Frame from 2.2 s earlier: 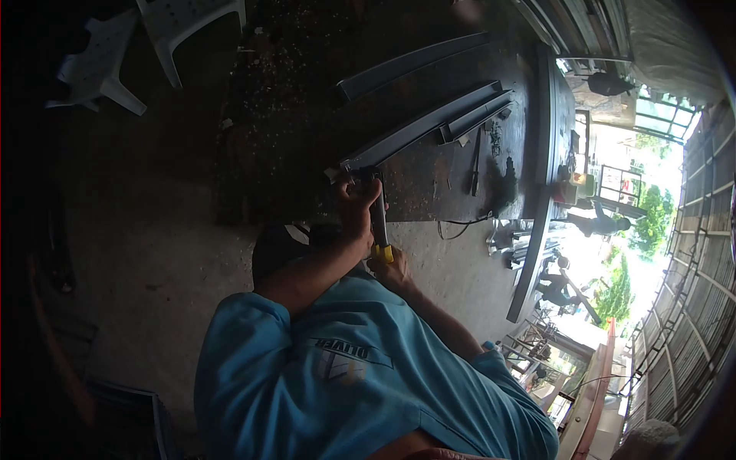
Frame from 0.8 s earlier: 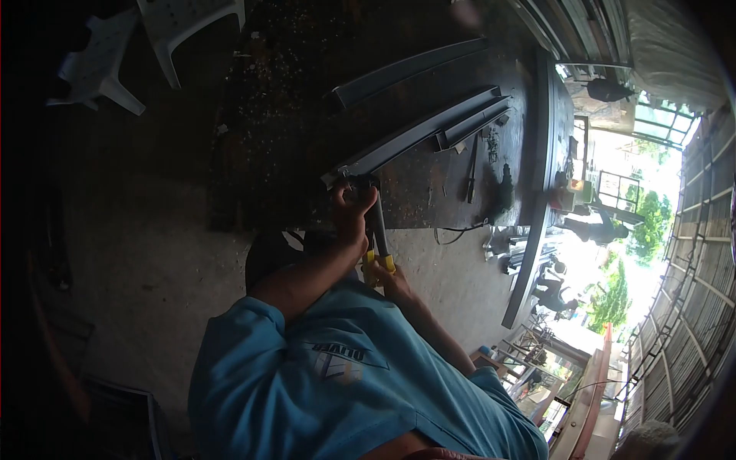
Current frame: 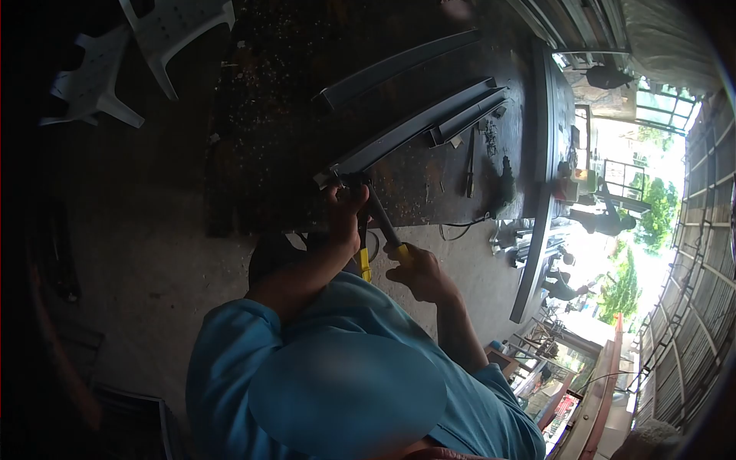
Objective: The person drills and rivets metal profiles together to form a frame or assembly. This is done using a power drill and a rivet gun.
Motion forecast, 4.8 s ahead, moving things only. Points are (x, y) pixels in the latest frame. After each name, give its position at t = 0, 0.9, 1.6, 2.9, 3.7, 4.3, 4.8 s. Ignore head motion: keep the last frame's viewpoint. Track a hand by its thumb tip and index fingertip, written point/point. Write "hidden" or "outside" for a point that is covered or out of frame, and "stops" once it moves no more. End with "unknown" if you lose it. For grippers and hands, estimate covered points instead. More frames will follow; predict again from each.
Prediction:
yellow-handled rivet gun: (374, 221) (432, 206) (491, 209) (442, 187) stops
green power drill: (501, 187) (501, 187) (501, 187) (551, 199) (404, 179) (374, 184) (359, 169)
long dark metal profile: (408, 127) (413, 125) (423, 122) (429, 122) (418, 119) (405, 116) (396, 111)
left hand: (365, 187)/(342, 181) (345, 184)/(347, 185) (344, 173)/(349, 184) (354, 186)/(336, 169) (346, 184)/(331, 162) (338, 184)/(330, 165) (339, 181)/(328, 165)
right hand: (383, 269)/(390, 258) (413, 249)/(410, 245) (482, 232)/(478, 229) (554, 215)/(546, 204) (426, 212)/(428, 161) (406, 213)/(383, 161) (403, 205)/(373, 153)

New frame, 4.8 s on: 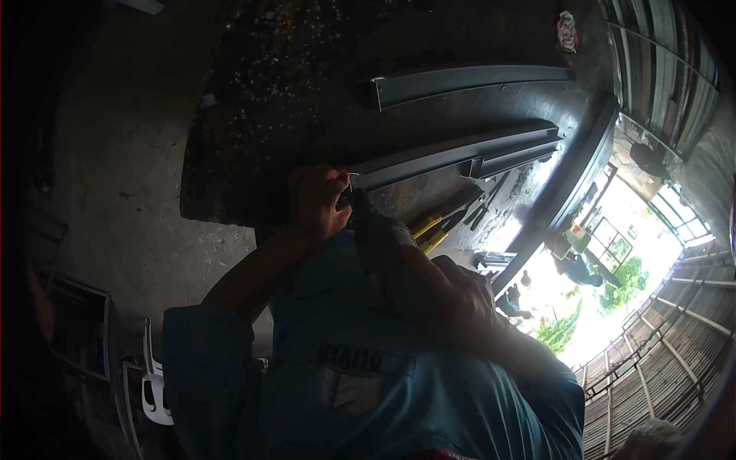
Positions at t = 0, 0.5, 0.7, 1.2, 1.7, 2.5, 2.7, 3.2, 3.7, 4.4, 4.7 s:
green power drill: (385, 253) (388, 246) (390, 244) (390, 240) (385, 232) (430, 236) (477, 250) (529, 254) (501, 224) stops
long dark metal profile: (454, 149) (451, 153) (449, 155) (448, 152) (448, 151) (449, 151) (448, 146) (446, 131) (430, 110) (435, 96) (454, 100)
left hand: (351, 199)/(346, 182) (354, 199)/(349, 175) (353, 199)/(348, 175) (352, 195)/(349, 170) (351, 193)/(352, 168) (355, 196)/(352, 173) (361, 194)/(354, 172) (366, 200)/(356, 167) (371, 203)/(364, 176) (368, 208)/(362, 182) (395, 226)/(388, 203)
right hand: (414, 304)/(410, 243) (421, 301)/(410, 245) (421, 301)/(410, 243) (418, 303)/(412, 242) (419, 288)/(408, 233) (452, 281)/(468, 218) (485, 294)/(515, 242) (527, 273)/(523, 259) (502, 237)/(497, 228) (505, 219)/(509, 213) (469, 227)/(467, 224)

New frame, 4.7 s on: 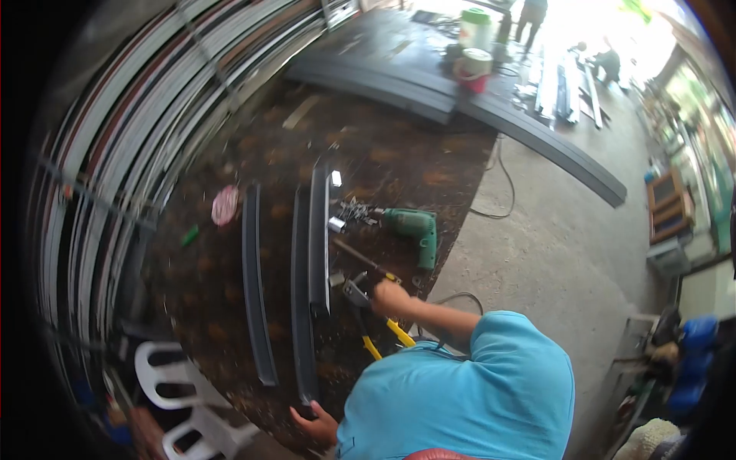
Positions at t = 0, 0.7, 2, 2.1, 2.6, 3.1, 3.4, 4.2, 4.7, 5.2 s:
yellow-handled rivet gun: (370, 317) (326, 357) (372, 454) (372, 454) (360, 453) (352, 439) (306, 455) (306, 450) outside outside
long dark metal profile: (301, 293) (302, 312) stops
left hand: (313, 403)/(290, 407) (336, 354)/(334, 342) (375, 454)/(373, 437) (375, 451)/(372, 435) (365, 446)/(360, 431) (358, 437)/(352, 425) (305, 418)/(308, 400) (300, 410)/(312, 400) (293, 414)/(309, 408) (297, 419)/(315, 419)
right hand: (378, 303)/(382, 299) (353, 380)/(344, 370) outside outside (369, 448)/(346, 448) (386, 432)/(374, 415) (360, 446)/(343, 417) (354, 437)/(336, 415) (356, 426)/(361, 418) (348, 427)/(355, 418)

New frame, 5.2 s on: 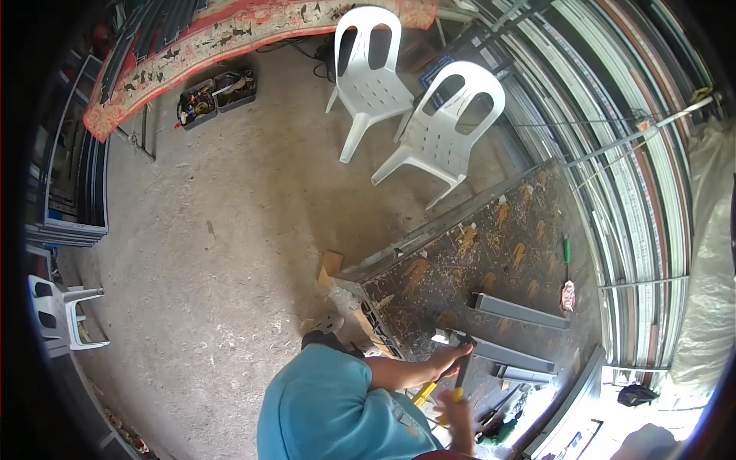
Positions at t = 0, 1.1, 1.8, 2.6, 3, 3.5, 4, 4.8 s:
yellow-handled rivet gun: (458, 374) (449, 376) (452, 373) (450, 370) (506, 376) (522, 431) (491, 450) (498, 448)
left hand: (470, 346)/(461, 363) (466, 347)/(461, 362) (463, 345)/(460, 363) (462, 347)/(462, 367) (434, 357)/(428, 369) (451, 359)/(448, 349) (466, 337)/(481, 317) (480, 357)/(481, 341)
right hand: (443, 393)/(441, 395) (433, 388)/(421, 388) (438, 396)/(435, 395) (417, 390)/(420, 390) (505, 389)/(506, 369) (528, 454)/(532, 437) (494, 453)/(498, 452) (527, 382)/(525, 385)

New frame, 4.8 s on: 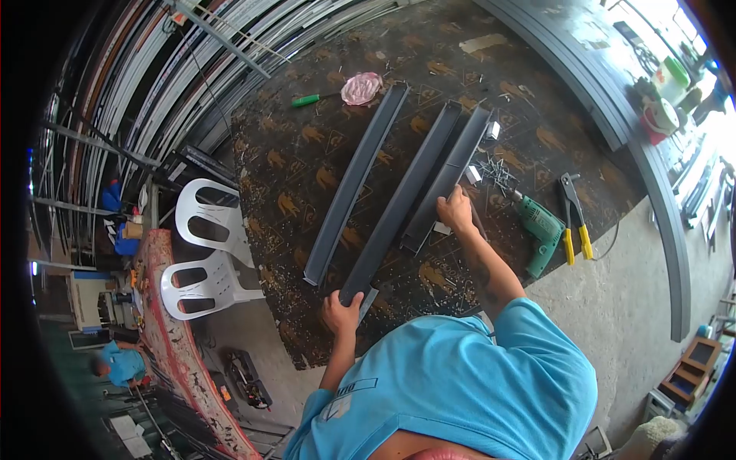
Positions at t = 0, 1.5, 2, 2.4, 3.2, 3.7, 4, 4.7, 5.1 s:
long dark metal profile: (399, 205) (430, 206) stops
short dark metal profile: (444, 179) (281, 270) (288, 315) (289, 319) (311, 336) (317, 337) stops
short dark metal profile: (453, 179) (287, 266) (290, 312) (300, 337) stops
flat metal file: (477, 216) (477, 216) (477, 216) (495, 219) (357, 387) (349, 396) (345, 393) stops
left hand: (361, 295)/(339, 294) (311, 309)/(298, 296) (302, 330)/(291, 318) (288, 333)/(272, 326) (310, 333)/(288, 322) (312, 332)/(292, 320) (311, 333)/(291, 320) (311, 333)/(294, 319) (313, 334)/(298, 319)
right hand: (442, 197)/(455, 190) (318, 289)/(307, 269) (367, 284)/(363, 279) (492, 255)/(499, 250) (366, 410)/(370, 408) (352, 407)/(352, 414) (344, 402)/(347, 410) (338, 407)/(339, 414) (335, 404)/(337, 412)

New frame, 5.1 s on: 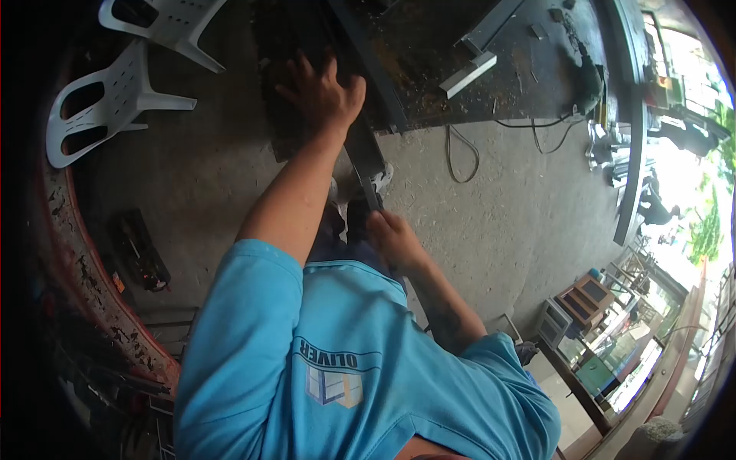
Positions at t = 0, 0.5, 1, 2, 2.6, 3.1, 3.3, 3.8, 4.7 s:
flat metal file: (374, 201) (390, 201) (401, 197) (383, 197) (396, 224) (366, 216) (361, 205) (358, 212) (369, 182)
right hand: (375, 217)/(373, 235) (393, 218)/(391, 234) (403, 210)/(402, 227) (386, 209)/(383, 227) (408, 236)/(394, 218) (375, 220)/(365, 206) (374, 216)/(364, 200) (371, 219)/(366, 201) (384, 177)/(375, 178)

